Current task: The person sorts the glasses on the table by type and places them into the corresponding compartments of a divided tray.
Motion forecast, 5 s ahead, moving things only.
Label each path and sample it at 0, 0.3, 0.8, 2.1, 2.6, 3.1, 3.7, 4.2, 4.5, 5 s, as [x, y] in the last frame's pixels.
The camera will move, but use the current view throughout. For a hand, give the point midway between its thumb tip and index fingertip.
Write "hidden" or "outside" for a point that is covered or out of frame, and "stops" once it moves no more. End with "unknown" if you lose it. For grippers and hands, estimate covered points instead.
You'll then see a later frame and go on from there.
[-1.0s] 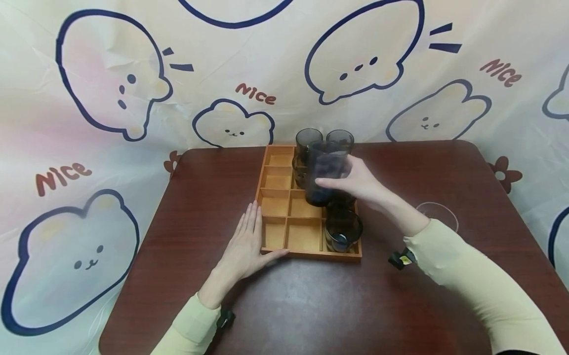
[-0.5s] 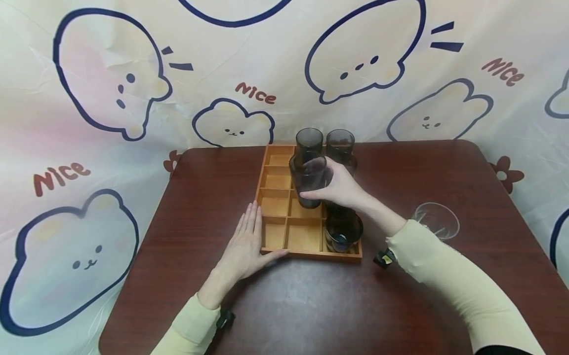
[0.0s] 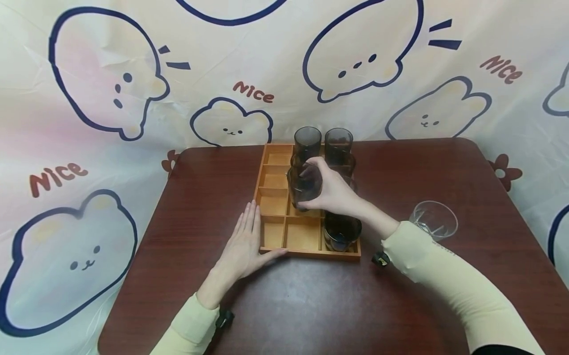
right hand: [297, 183] [297, 189] [294, 193] [294, 191] [309, 185] [359, 192] [417, 207] [430, 220] [427, 222] [423, 217]

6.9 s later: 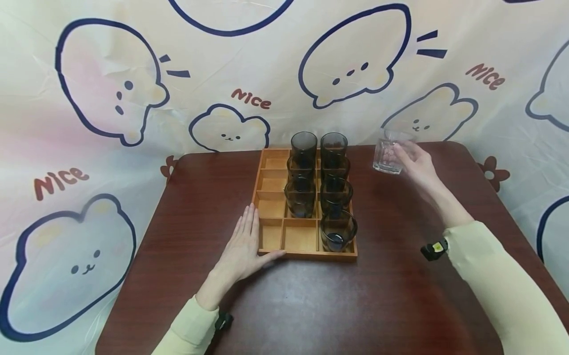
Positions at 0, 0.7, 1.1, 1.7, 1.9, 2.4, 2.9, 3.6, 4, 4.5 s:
clear faceted glass: [390, 153] [352, 132] [309, 121] [275, 134] [273, 138] [271, 142] [268, 147] [272, 152] stops
right hand: [392, 142] [350, 116] [307, 108] [275, 121] [270, 128] [265, 139] [262, 145] [268, 151] stops

